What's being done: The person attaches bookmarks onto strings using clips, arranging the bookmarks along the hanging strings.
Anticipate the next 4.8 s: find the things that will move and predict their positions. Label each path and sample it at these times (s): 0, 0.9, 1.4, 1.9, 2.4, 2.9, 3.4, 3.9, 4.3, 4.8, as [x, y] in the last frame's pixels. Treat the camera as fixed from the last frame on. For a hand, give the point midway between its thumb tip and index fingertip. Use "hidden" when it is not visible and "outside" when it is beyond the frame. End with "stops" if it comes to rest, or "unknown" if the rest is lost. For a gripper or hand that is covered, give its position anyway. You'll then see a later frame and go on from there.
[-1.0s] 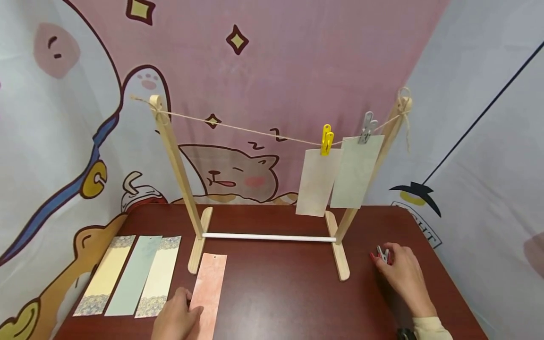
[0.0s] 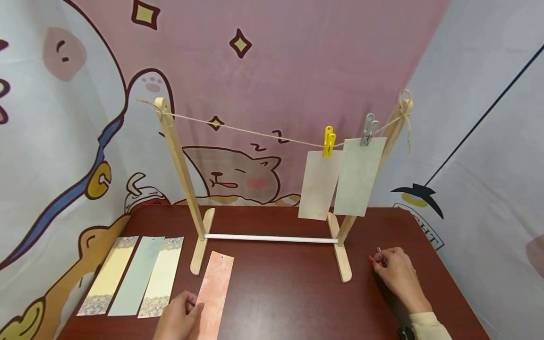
salmon pink bookmark: [214, 293] [221, 293] [223, 281] [230, 273] [238, 265] [247, 254] [254, 244] [262, 235] [268, 227] [274, 219]
red plastic clip: [371, 259] [371, 252] [373, 243] [369, 236] [362, 223] [351, 214] [343, 205] [334, 197] [323, 189] [312, 174]
left hand: [205, 307] [214, 301] [218, 292] [226, 284] [233, 277] [242, 267] [248, 258] [256, 251] [261, 243] [266, 234]
right hand: [382, 264] [379, 254] [380, 245] [376, 236] [369, 223] [359, 215] [349, 205] [343, 193] [331, 183] [321, 166]

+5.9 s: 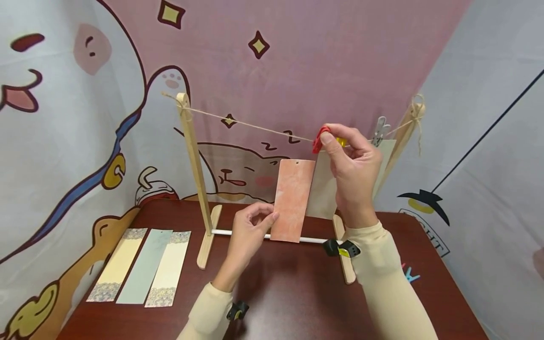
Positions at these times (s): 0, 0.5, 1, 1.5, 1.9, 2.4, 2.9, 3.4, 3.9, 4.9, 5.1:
salmon pink bookmark: [292, 201] [296, 196] [299, 190] [301, 188] [301, 189] [297, 187] stops
red plastic clip: [320, 139] [317, 132] [314, 137] [308, 141] stops
left hand: [285, 214] [288, 208] [291, 202] [293, 200] [295, 202] [292, 202] [279, 208] [267, 217] [248, 227] [208, 250] [204, 254]
right hand: [331, 131] [328, 121] [323, 126] [314, 132] [319, 130] [331, 137] [338, 164] [345, 177] [347, 186] [358, 203] [359, 205]

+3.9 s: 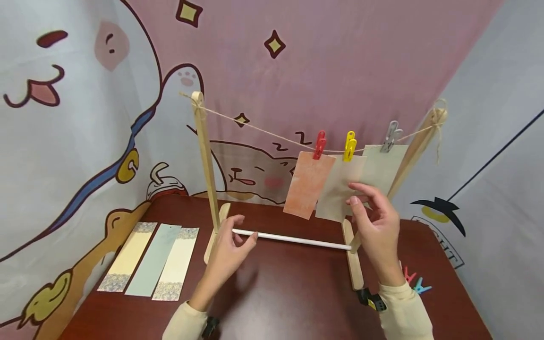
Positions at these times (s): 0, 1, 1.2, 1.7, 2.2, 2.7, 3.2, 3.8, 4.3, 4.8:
left hand: [256, 227] [216, 248] [212, 252] [201, 265] [194, 269] [184, 275] [180, 281] [174, 287] stops
right hand: [359, 191] [370, 208] [371, 211] [372, 220] [375, 227] [381, 234] [384, 239] [386, 258] [396, 264] [401, 263]

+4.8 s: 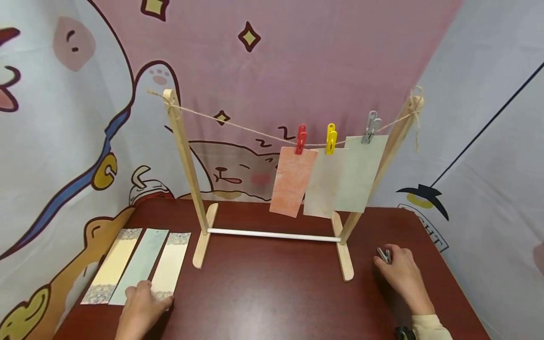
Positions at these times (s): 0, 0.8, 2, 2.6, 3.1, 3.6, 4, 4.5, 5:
cream bookmark with patterned ends: [169, 268] [173, 273] [175, 260] [184, 254] [188, 249] [196, 239] [198, 238] [204, 231] [213, 220]
gray plastic clip: [384, 255] [380, 260] [371, 249] [363, 238] [354, 236] [342, 227] [335, 223] [328, 216] [317, 208]
left hand: [164, 296] [165, 300] [164, 288] [172, 282] [177, 278] [184, 266] [187, 262] [195, 255] [205, 244]
right hand: [389, 252] [387, 262] [376, 249] [370, 234] [363, 228] [353, 222] [346, 218] [340, 211] [329, 202]

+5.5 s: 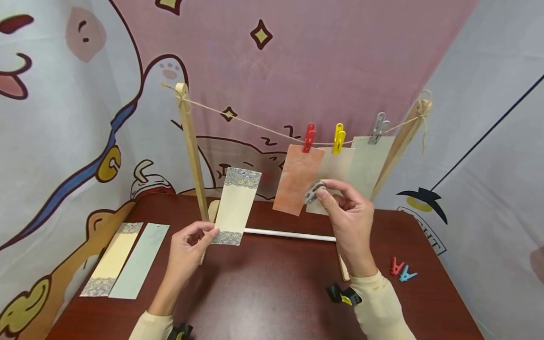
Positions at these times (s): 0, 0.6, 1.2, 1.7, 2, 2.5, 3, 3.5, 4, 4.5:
cream bookmark with patterned ends: [235, 207] [245, 198] [256, 189] [258, 186] [263, 183] [265, 179] [266, 176] stops
gray plastic clip: [314, 194] [303, 174] [294, 148] [289, 138] [289, 131] [285, 128] [280, 129] [279, 130] stops
left hand: [222, 231] [230, 220] [241, 211] [245, 208] [249, 205] [251, 201] [253, 199] [255, 197] [255, 199] [251, 206]
right hand: [326, 188] [314, 170] [305, 142] [300, 130] [298, 122] [293, 117] [285, 117] [281, 120] [281, 127] [287, 144]

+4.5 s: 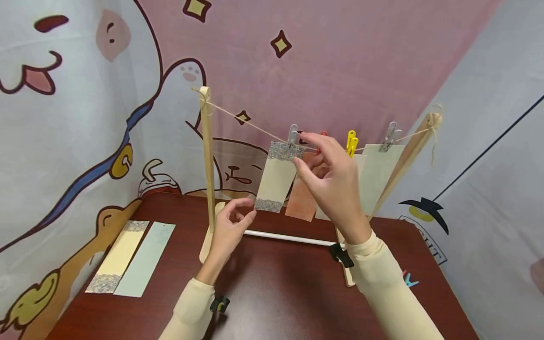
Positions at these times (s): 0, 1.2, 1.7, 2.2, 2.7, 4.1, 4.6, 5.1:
left hand: [260, 208] [223, 227] [208, 236] [193, 246] [183, 254] [161, 266] [153, 268] [148, 271]
right hand: [304, 148] [324, 200] [334, 209] [347, 218] [355, 228] [378, 245] [391, 250] [399, 260]

